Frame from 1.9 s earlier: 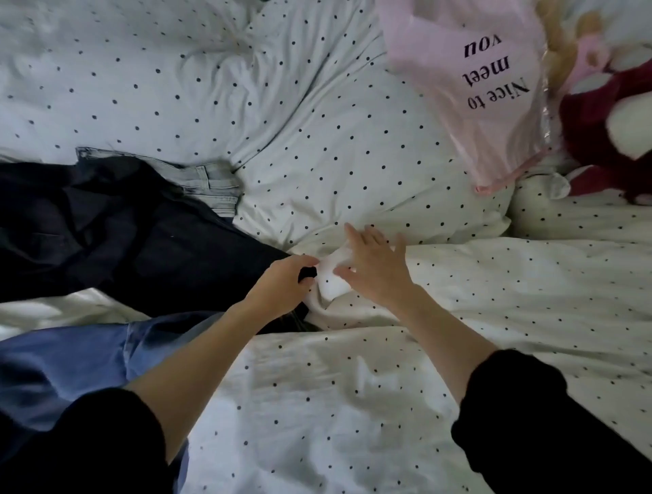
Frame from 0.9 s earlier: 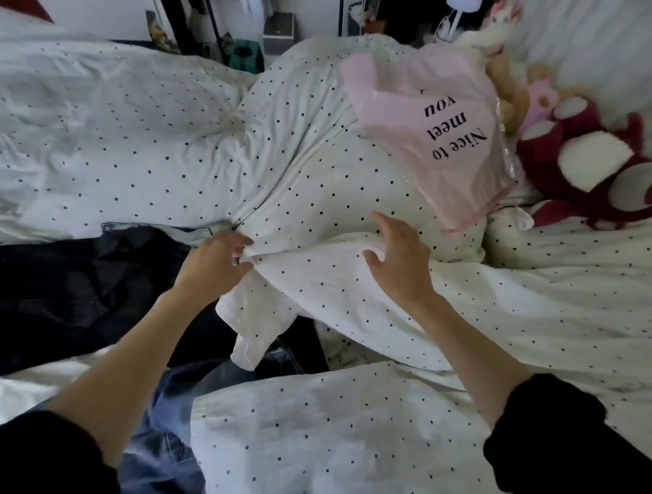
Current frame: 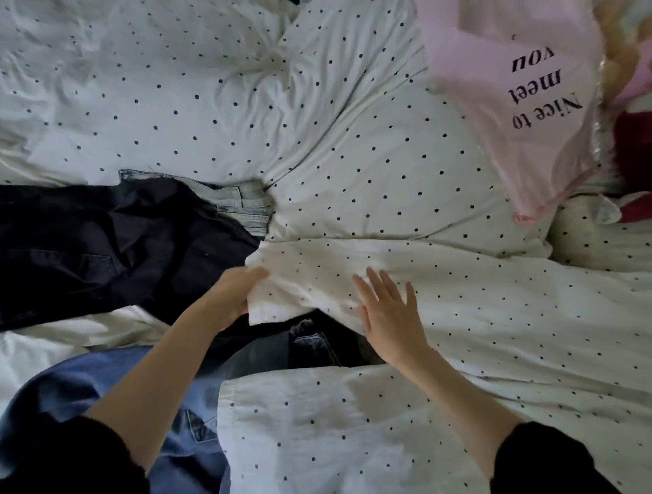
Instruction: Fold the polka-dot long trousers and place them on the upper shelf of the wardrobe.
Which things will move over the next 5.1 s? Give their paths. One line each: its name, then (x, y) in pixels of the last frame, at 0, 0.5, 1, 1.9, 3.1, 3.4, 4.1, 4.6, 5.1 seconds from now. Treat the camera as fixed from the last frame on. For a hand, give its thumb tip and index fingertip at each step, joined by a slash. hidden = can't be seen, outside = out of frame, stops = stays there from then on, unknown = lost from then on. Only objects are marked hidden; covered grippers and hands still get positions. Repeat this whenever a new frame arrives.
white polka-dot trousers: (509, 367) (506, 384) (519, 402) (519, 402) (533, 366) (495, 339) (458, 324) (481, 312) (491, 319)
left hand: (268, 275)/(271, 276) (217, 317)/(211, 308) (271, 433)/(267, 387) outside (578, 370)/(566, 358) (525, 274)/(510, 273) (471, 288)/(472, 261) (439, 410)/(429, 365) outside/(373, 464)
right hand: (361, 300)/(357, 268) (350, 352)/(352, 329) outside/(381, 439) outside outside outside outside (566, 382)/(554, 338) (426, 435)/(411, 436)

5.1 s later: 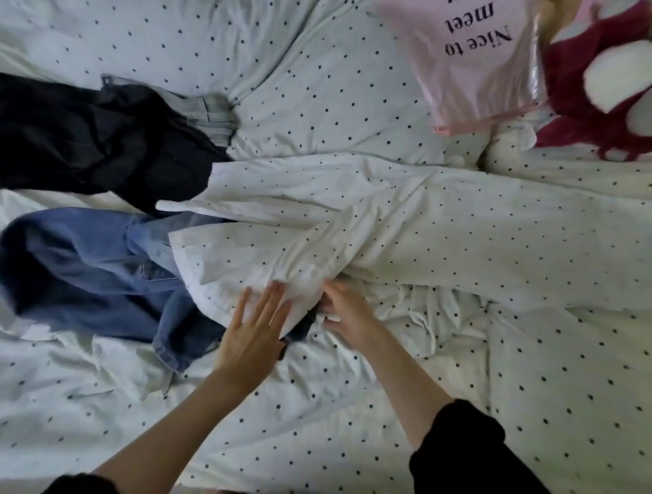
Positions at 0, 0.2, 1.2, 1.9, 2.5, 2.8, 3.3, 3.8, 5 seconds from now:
white polka-dot trousers: (413, 229) (418, 230) (401, 210) (400, 227) (401, 217) (404, 215) (406, 211) (429, 216) (451, 242)
left hand: (275, 355)/(277, 307) (274, 351)/(267, 305) (198, 113)/(181, 116) (211, 175)/(204, 192) (188, 217)/(184, 211) (165, 215)/(169, 202) (177, 205)/(180, 202) (244, 151)/(262, 153) (289, 246)/(276, 215)
right hand: (319, 284)/(312, 291) (306, 284)/(305, 284) (272, 131)/(265, 134) (225, 196)/(240, 185) (207, 177)/(210, 170) (175, 206)/(180, 194) (185, 216)/(188, 205) (301, 182)/(298, 192) (359, 265)/(359, 269)

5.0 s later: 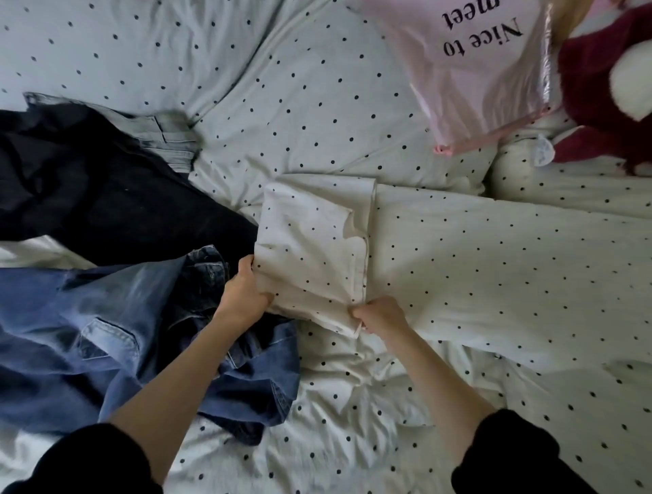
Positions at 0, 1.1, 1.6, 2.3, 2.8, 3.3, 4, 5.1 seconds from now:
white polka-dot trousers: (458, 270) (450, 260) (519, 272) (573, 279) (572, 287) (522, 337) (563, 312) outside
left hand: (269, 293)/(251, 254) (277, 238)/(267, 252) (360, 227)/(360, 193) (397, 252)/(375, 240) (387, 266)/(379, 272) (353, 313)/(335, 309) (451, 323)/(426, 320) outside
right hand: (355, 312)/(354, 319) (342, 234)/(328, 203) (420, 240)/(406, 242) (504, 268)/(503, 248) (480, 302)/(482, 268) (453, 364)/(430, 355) (554, 328)/(541, 297) outside

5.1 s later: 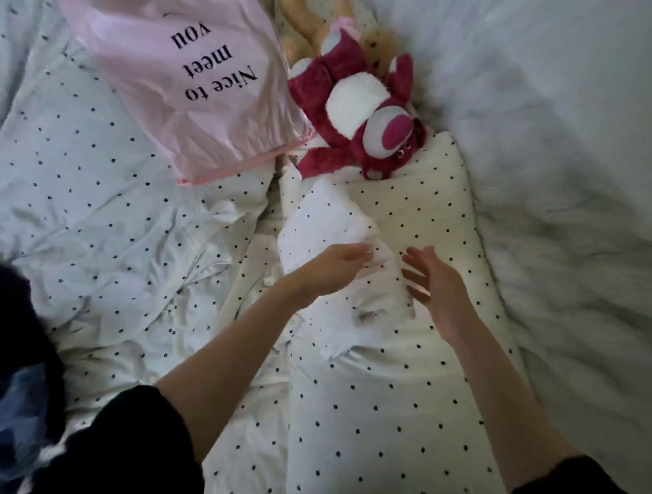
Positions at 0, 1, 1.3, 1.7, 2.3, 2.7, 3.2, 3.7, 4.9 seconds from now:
white polka-dot trousers: (341, 270) (363, 272) (362, 270) (375, 277) (341, 338) (331, 321) outside hidden hidden
left hand: (366, 256)/(370, 243) (301, 291)/(351, 255) (313, 298)/(348, 259) (317, 315)/(347, 278) (292, 364)/(323, 334) (272, 351)/(311, 314) outside unknown
right hand: (418, 246)/(398, 252) (319, 304)/(366, 269) (339, 321)/(361, 276) (366, 341)/(383, 293) (360, 415)/(358, 356) (370, 359)/(351, 325) outside unknown

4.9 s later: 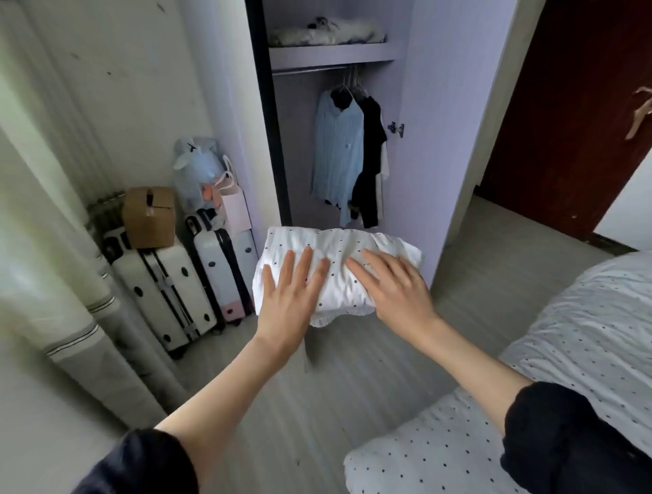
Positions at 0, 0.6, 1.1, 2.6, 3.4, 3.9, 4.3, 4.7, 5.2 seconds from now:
white polka-dot trousers: (334, 271) (369, 174) (360, 153) outside (255, 38) (236, 40) (231, 38) stops
left hand: (291, 293)/(320, 251) (344, 191)/(362, 162) (338, 165)/(352, 140) outside (256, 41)/(244, 33) (239, 43)/(226, 35) (235, 41)/(225, 34) (244, 38)/(233, 31) (278, 26)/(270, 18)
right hand: (384, 279)/(357, 264) (396, 176)/(381, 171) (386, 153)/(370, 145) outside (269, 31)/(258, 25) (274, 37)/(271, 38) (274, 38)/(272, 38) (275, 33)/(272, 38) (290, 24)/(280, 19)

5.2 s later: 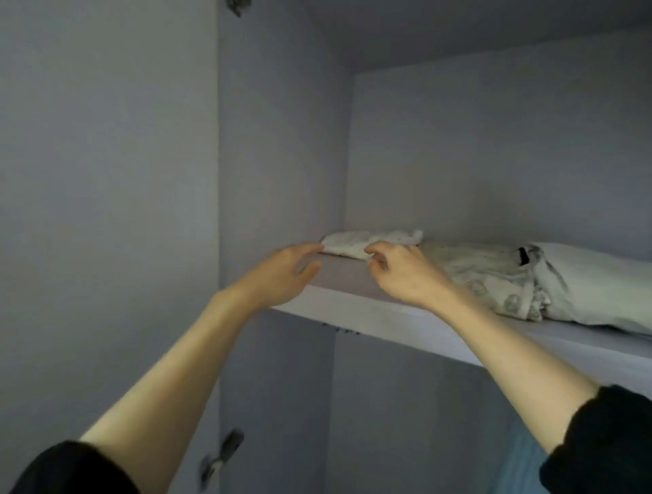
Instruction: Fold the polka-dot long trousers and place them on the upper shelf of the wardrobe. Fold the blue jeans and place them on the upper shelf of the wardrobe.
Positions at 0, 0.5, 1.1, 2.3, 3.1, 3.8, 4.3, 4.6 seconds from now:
left hand: (319, 260)/(324, 243) outside unknown
right hand: (370, 259)/(363, 244) outside unknown

